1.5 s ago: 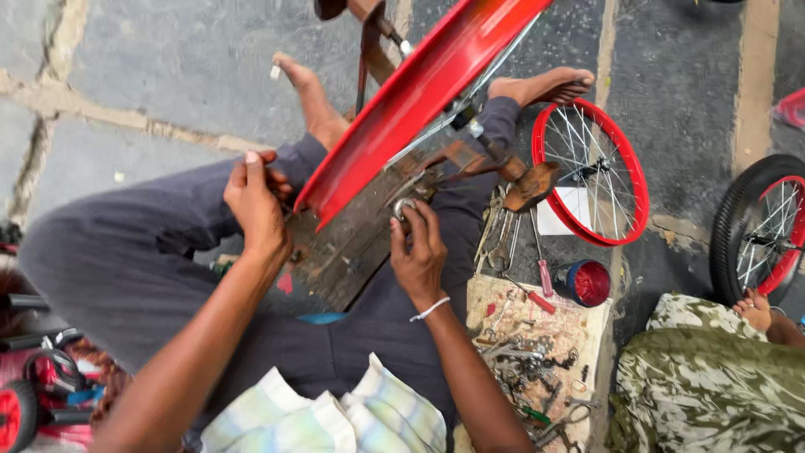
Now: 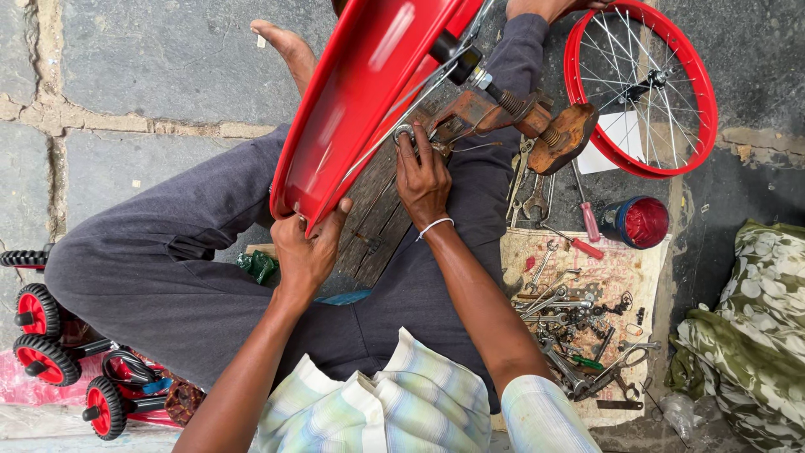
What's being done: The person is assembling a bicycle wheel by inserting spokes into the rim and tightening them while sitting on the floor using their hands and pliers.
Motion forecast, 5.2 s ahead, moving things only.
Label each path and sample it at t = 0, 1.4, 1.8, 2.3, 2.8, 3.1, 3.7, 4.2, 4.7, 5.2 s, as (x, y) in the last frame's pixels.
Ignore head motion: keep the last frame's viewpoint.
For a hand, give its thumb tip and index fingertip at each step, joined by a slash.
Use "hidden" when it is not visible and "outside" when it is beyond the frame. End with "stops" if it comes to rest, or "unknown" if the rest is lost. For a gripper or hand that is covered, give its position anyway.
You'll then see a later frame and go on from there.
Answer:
red spoked bicycle wheel: (384, 94) (373, 91) (384, 91) (439, 63) (470, 57) (486, 59) (498, 48) (511, 42) (511, 40) (460, 13)
round metal spoke key: (404, 133) (400, 131) (404, 170) (374, 193) (393, 176) (405, 165) (432, 141) (435, 147) (465, 87) (457, 243)
left hand: (347, 201)/(339, 198) (345, 200)/(335, 195) (286, 245)/(278, 212) (315, 214)/(308, 214) (343, 193)/(329, 161) (376, 185)/(365, 158) (363, 198)/(347, 159) (366, 190)/(355, 154) (367, 198)/(319, 111) (364, 62)/(357, 36)
right hand: (399, 150)/(403, 134) (396, 151)/(399, 134) (395, 188)/(403, 172) (350, 207)/(363, 164) (355, 173)/(388, 153) (385, 196)/(417, 166) (412, 182)/(457, 133) (415, 176)/(448, 115) (472, 130)/(468, 93) (457, 260)/(453, 252)

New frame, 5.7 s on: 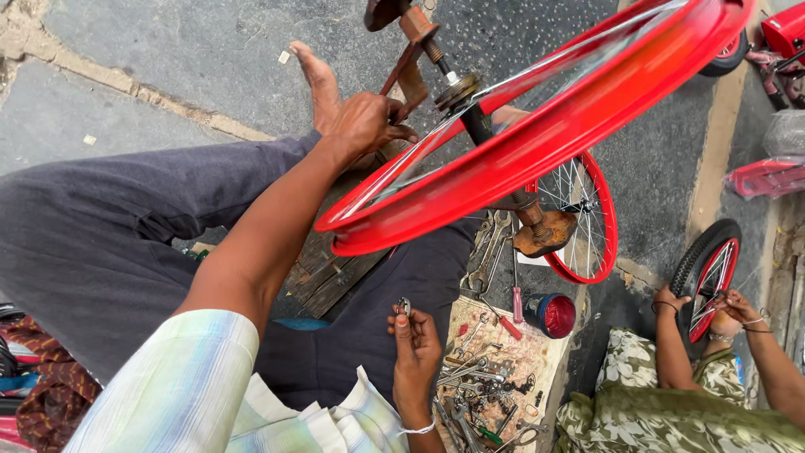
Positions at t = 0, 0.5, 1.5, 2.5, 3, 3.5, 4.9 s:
red spoked bicycle wheel: (528, 132) (528, 129) (524, 129) (513, 144) (489, 146) (464, 166) (452, 126)
round metal spoke key: (404, 307) (392, 286) (344, 261) (341, 261) (357, 279) (400, 240) (363, 259)
left hand: (416, 140)/(387, 126) (415, 138)/(389, 127) (415, 139)/(389, 129) (409, 134)/(381, 123) (402, 133)/(386, 116) (344, 247)/(336, 234) (367, 104)/(371, 113)
right hand: (401, 318)/(397, 312) (384, 299)/(383, 286) (320, 238)/(336, 230) (324, 236)/(336, 227) (331, 256)/(353, 252) (383, 254)/(403, 223) (358, 274)/(367, 255)

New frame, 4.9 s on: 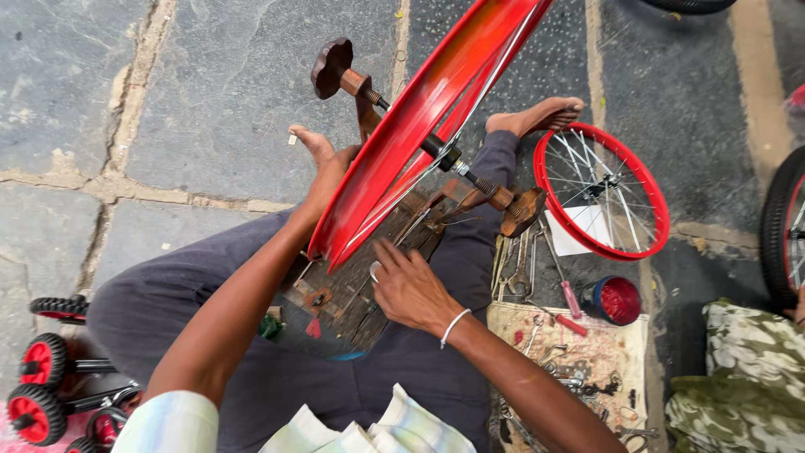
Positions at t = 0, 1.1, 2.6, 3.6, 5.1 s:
red spoked bicycle wheel: (425, 136) (453, 120) (406, 117) (408, 149) (452, 147)
round metal spoke key: (376, 272) (364, 270) (332, 254) (355, 250) (453, 168)
left hand: (342, 143)/(358, 151) (399, 153)/(374, 157) (398, 153)/(376, 158) (364, 163)/(355, 141) (370, 174)/(357, 142)
right hand: (374, 285)/(379, 267) (358, 278)/(363, 277) (303, 246)/(334, 256) (339, 259)/(350, 251) (449, 184)/(452, 173)

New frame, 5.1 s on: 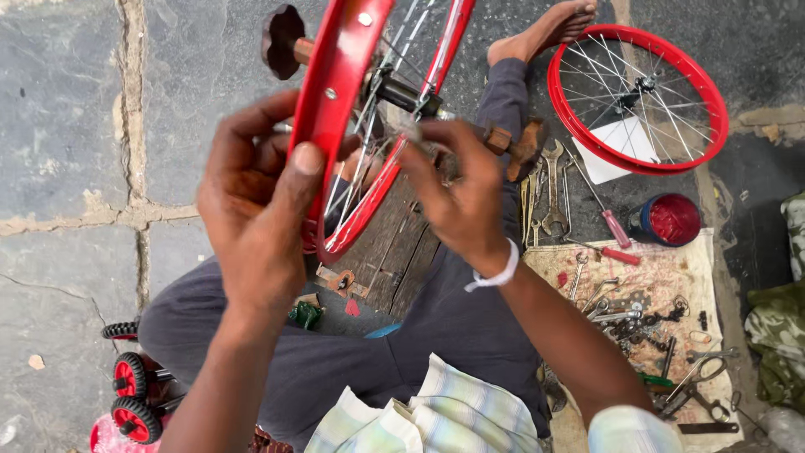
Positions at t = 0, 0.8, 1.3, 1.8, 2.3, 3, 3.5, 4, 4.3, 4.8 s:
red spoked bicycle wheel: (384, 113) (366, 124) (372, 131) (362, 131) (362, 134) (340, 128) (371, 135) (358, 115) (369, 102) (376, 98)
round metal spoke key: (410, 133) (397, 160) (403, 158) (403, 159) (402, 159) (402, 158) (403, 161) (328, 214) hidden hidden
left hand: (287, 171)/(279, 136) (297, 236)/(312, 239) (322, 237)/(325, 226) (347, 235)/(326, 218) (352, 227)/(345, 226) (319, 220)/(280, 195) (372, 208)/(364, 209) (304, 228)/(311, 215) (282, 185)/(286, 190) (285, 171)/(280, 150)
right hand: (409, 153)/(412, 138) (405, 180)/(398, 161) (408, 179)/(402, 162) (410, 180)/(404, 162) (410, 181)/(403, 163) (409, 179)/(404, 162) (408, 179)/(404, 163) (339, 229)/(330, 201) (319, 191)/(306, 139) (297, 161)/(306, 128)

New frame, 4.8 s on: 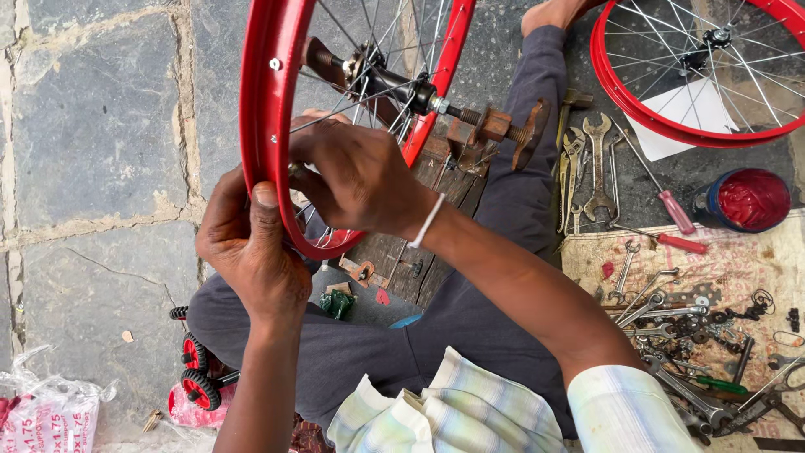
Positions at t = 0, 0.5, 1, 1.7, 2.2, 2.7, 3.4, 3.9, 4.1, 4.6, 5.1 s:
red spoked bicycle wheel: (358, 107) (351, 120) (314, 57) (432, 105) (426, 113) (428, 117) (418, 124) (338, 143) (358, 141) (393, 139) (361, 139)
round metal spoke key: hidden hidden hidden hidden hidden hidden hidden hidden hidden (433, 145) (351, 214)
left hand: (265, 190)/(265, 167) (261, 187)/(271, 175) (268, 83)/(262, 66) (322, 206)/(340, 205) (331, 201)/(347, 203) (345, 202)/(355, 203) (385, 219)/(362, 192) (337, 217)/(284, 195) (338, 221)/(306, 206) (383, 208)/(367, 199) (321, 230)/(329, 229)
right hand: (283, 177)/(283, 146) (285, 203)/(282, 170) (345, 106)/(362, 78) (441, 170)/(444, 160) (431, 167)/(434, 155) (432, 164)/(437, 157) (430, 166)/(440, 159) (434, 165)/(435, 152) (440, 164)/(433, 153) (436, 159)/(432, 145) (358, 233)/(353, 210)

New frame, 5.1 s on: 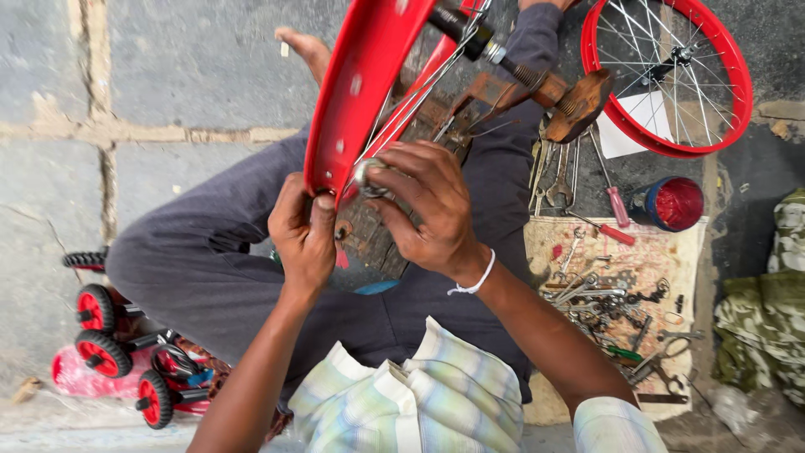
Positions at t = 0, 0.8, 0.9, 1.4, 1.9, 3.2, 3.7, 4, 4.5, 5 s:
red spoked bicycle wheel: (392, 88) (441, 57) (442, 49) (464, 54) (409, 79) (380, 92) (381, 92) (395, 88) (377, 91) (382, 92)
round metal spoke key: (370, 177) (404, 122) (409, 113) (442, 59) (431, 145) (420, 117) (422, 117) (421, 118) (418, 117) (391, 162)
left hand: (327, 191)/(329, 189) (346, 152)/(322, 120) (339, 140)/(326, 125) (382, 94)/(313, 14) (276, 157)/(297, 155) (359, 188)/(347, 176) (371, 184)/(361, 185) (353, 196)/(299, 159) (365, 187)/(340, 164) (325, 212)/(317, 186)
right hand: (373, 200)/(376, 174) (347, 136)/(371, 116) (353, 135)/(374, 112) (429, 91)/(442, 64) (425, 158)/(428, 146) (417, 134)/(419, 122) (416, 135)/(419, 124) (415, 134)/(418, 123) (415, 135)/(418, 123) (385, 180)/(394, 163)

